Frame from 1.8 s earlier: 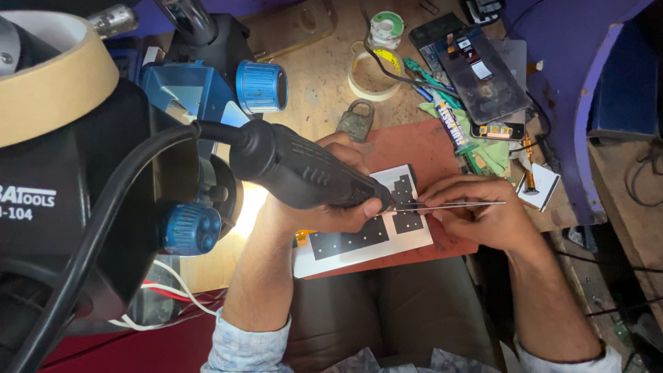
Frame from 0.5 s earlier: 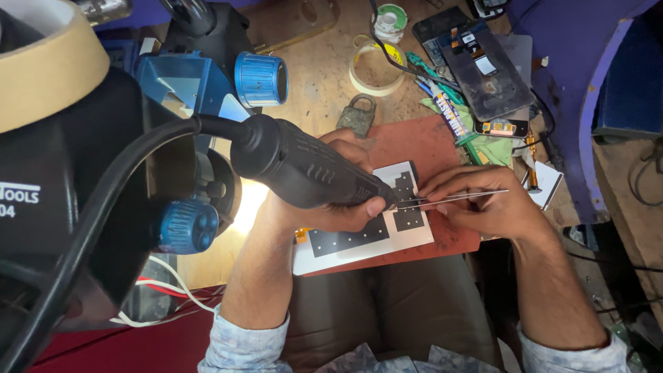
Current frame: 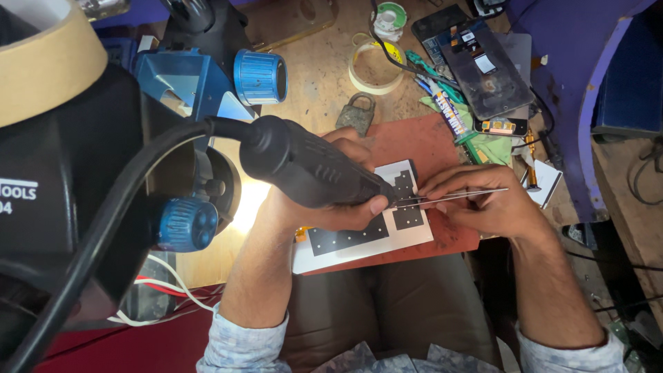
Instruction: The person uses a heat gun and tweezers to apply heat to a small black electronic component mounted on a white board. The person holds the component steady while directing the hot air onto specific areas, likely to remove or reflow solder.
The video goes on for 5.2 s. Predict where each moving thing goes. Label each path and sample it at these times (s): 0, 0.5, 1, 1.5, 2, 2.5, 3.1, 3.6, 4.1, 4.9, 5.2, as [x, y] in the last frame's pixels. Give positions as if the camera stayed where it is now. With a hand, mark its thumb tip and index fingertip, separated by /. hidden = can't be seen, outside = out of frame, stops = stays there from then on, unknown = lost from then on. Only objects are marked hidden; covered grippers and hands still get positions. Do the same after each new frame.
black corded heat gun: [311, 169] [327, 184] [324, 185] [324, 184] [319, 182] [314, 183] [318, 186] [319, 184] [319, 187] [328, 193] [326, 191]
left hand: [382, 201]/[368, 170] [388, 208]/[368, 188] [392, 202]/[371, 182] [390, 204]/[368, 181] [387, 207]/[365, 180] [388, 204]/[365, 176] [390, 202]/[367, 178] [391, 202]/[368, 180] [392, 203]/[368, 181] stops

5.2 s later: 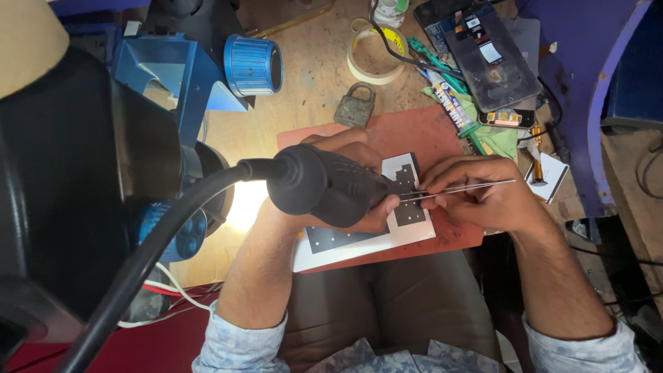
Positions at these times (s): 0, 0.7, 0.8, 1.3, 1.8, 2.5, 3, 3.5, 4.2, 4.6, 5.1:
right hand: [442, 202]/[433, 193] [441, 202]/[432, 192] [440, 202]/[431, 192] [442, 204]/[431, 191] [439, 199]/[431, 195] [444, 185]/[440, 172] [440, 189]/[434, 174] [438, 187]/[435, 178] stops

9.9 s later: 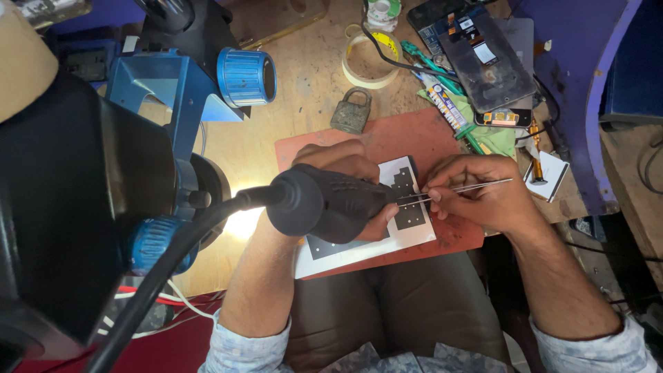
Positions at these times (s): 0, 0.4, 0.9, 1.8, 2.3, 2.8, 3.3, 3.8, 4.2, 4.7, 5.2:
right hand: [435, 193]/[433, 187] [435, 194]/[432, 187] [436, 194]/[432, 187] [436, 195]/[433, 188] [435, 194]/[432, 188] [436, 196]/[433, 187] [435, 196]/[434, 188] [435, 197]/[434, 189] [436, 195]/[434, 189] [437, 197]/[434, 186] [444, 206]/[437, 189]

